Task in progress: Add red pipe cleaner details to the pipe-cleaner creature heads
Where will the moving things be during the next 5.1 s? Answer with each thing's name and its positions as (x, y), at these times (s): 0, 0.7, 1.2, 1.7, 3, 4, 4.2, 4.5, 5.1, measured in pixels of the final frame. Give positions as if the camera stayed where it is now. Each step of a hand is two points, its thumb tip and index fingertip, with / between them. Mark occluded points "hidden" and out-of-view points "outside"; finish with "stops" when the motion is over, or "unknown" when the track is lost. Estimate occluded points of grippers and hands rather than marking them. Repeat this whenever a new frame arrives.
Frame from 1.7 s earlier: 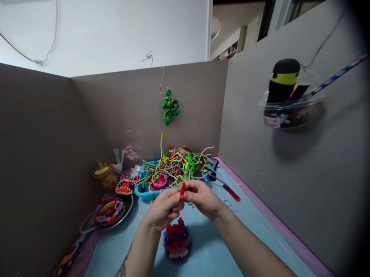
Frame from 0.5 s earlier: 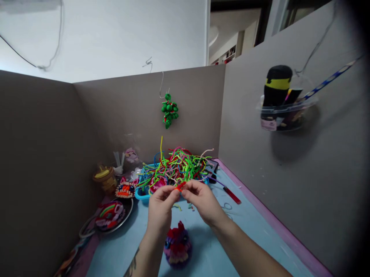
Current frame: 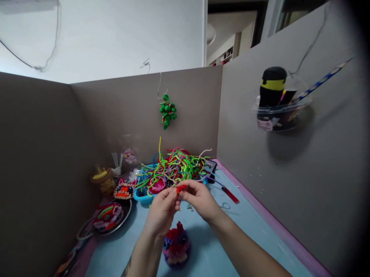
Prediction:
left hand: (181, 190)/(180, 195) (177, 189)/(178, 201) (178, 198)/(182, 190) (173, 191)/(174, 190) (179, 193)/(177, 184) (176, 188)/(177, 189) (178, 188)/(181, 194) (178, 189)/(181, 200) (185, 197)/(180, 187)
right hand: (178, 193)/(177, 188) (177, 194)/(178, 194) (180, 192)/(181, 195) (176, 196)/(182, 197) (182, 189)/(182, 188) (179, 191)/(183, 194) (180, 191)/(183, 192) (180, 192)/(183, 190) (185, 188)/(185, 189)

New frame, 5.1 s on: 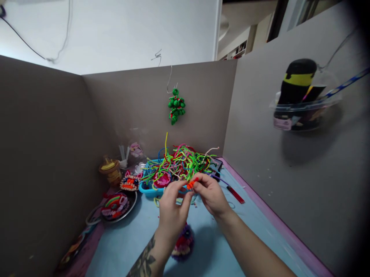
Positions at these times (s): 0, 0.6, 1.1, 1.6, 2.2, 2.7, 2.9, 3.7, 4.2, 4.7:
small red-orange pipe cleaner piece: (191, 184) (185, 184) (188, 185) (190, 185) (192, 189) (193, 188) (190, 187) (196, 194) stops
left hand: (191, 192)/(187, 182) (184, 188)/(184, 184) (187, 186)/(187, 185) (186, 186)/(189, 195) (188, 185)/(190, 202) (189, 185)/(192, 200) (190, 191)/(190, 192) (200, 196)/(200, 202) (200, 196)/(198, 202) (200, 195)/(202, 200)

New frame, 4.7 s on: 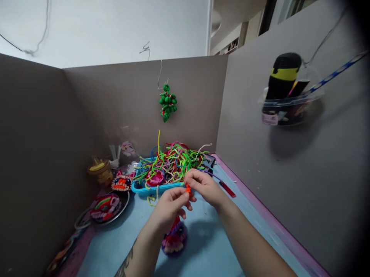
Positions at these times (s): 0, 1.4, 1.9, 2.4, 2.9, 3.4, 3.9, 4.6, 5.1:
small red-orange pipe cleaner piece: (188, 189) (186, 192) (185, 187) (186, 185) (188, 187) (173, 202) (169, 228) (169, 232) (168, 229)
left hand: (191, 193)/(194, 198) (188, 195)/(191, 201) (189, 190)/(190, 192) (189, 189)/(189, 195) (191, 192)/(189, 188) (146, 182)/(151, 182) (146, 212)/(150, 212) (153, 216)/(156, 216) (157, 217)/(162, 215)
right hand: (187, 179)/(188, 186) (183, 184)/(186, 191) (186, 176)/(184, 181) (187, 178)/(184, 177) (187, 177)/(190, 183) (174, 194)/(175, 199) (168, 219)/(167, 221) (168, 225)/(168, 227) (168, 216)/(167, 216)

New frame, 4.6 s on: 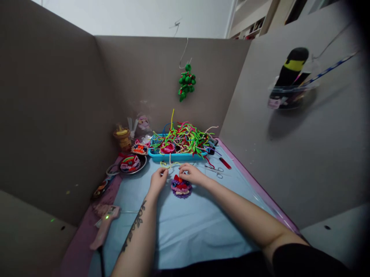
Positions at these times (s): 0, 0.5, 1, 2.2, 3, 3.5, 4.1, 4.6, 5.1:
small red-orange pipe cleaner piece: (180, 179) (180, 177) (180, 178) (180, 181) (181, 179) (181, 179) (181, 179) (181, 179) (169, 169)
pink hot glue gun: (106, 219) (106, 219) (106, 219) (106, 219) (107, 218) (107, 217) (182, 172) (217, 161) (204, 169)
left hand: (168, 170)/(169, 172) (171, 172)/(173, 171) (177, 174)/(177, 171) (176, 178)/(177, 179) (132, 180)/(129, 183) (116, 219)/(105, 216) (185, 188)/(179, 187) (184, 173)/(181, 171) (171, 163)/(169, 165)
right hand: (180, 176)/(179, 177) (181, 168)/(179, 170) (179, 175)/(176, 174) (179, 178)/(179, 179) (196, 166)/(189, 167) (200, 167)/(194, 166) (213, 205)/(183, 185) (210, 162)/(209, 161) (198, 170)/(193, 165)

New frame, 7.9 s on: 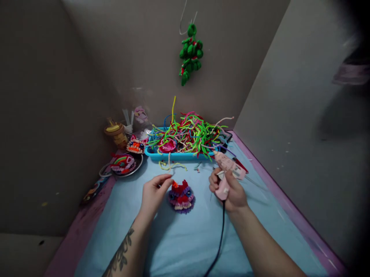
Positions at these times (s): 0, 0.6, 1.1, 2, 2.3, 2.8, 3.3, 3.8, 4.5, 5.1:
small red-orange pipe cleaner piece: (175, 185) (182, 189) (183, 190) (182, 188) (181, 189) stops
pink hot glue gun: (228, 169) (226, 169) (226, 169) (227, 170) (226, 169) (226, 169) (225, 169) (224, 170) (200, 199) (97, 227)
left hand: (171, 179)/(170, 177) (181, 187)/(181, 185) (182, 188)/(183, 188) (183, 186)/(185, 186) (182, 187)/(182, 189) (180, 188)/(179, 190) (180, 188)/(178, 190) (171, 182)/(171, 182) (202, 221)/(200, 214) (86, 243)/(92, 233)
right hand: (228, 177)/(216, 178) (225, 165)/(220, 170) (224, 165)/(219, 170) (225, 167)/(218, 171) (224, 168)/(218, 171) (223, 168)/(217, 171) (223, 168)/(217, 172) (222, 168)/(216, 171) (212, 238)/(183, 203) (202, 190)/(198, 189)

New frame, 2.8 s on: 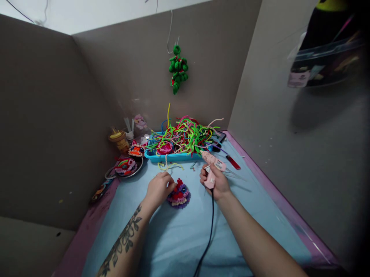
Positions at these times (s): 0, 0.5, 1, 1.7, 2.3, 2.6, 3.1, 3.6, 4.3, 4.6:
pink hot glue gun: (213, 165) (212, 164) (212, 165) (188, 189) (105, 220) stops
left hand: (174, 183)/(173, 186) (175, 183)/(173, 186) (165, 177)/(166, 178) (190, 207)/(189, 202) (95, 232)/(100, 225) (145, 215)/(148, 208) (173, 184)/(174, 182) (171, 184)/(173, 184) (172, 182)/(175, 180) (165, 178)/(168, 176)
right hand: (210, 163)/(206, 167) (210, 163)/(206, 167) (209, 164)/(205, 166) (192, 215)/(173, 192) (190, 182)/(188, 182) (188, 182)/(188, 182) (185, 185)/(182, 182) (183, 182)/(177, 176) (183, 178)/(178, 177) (178, 178)/(174, 180)

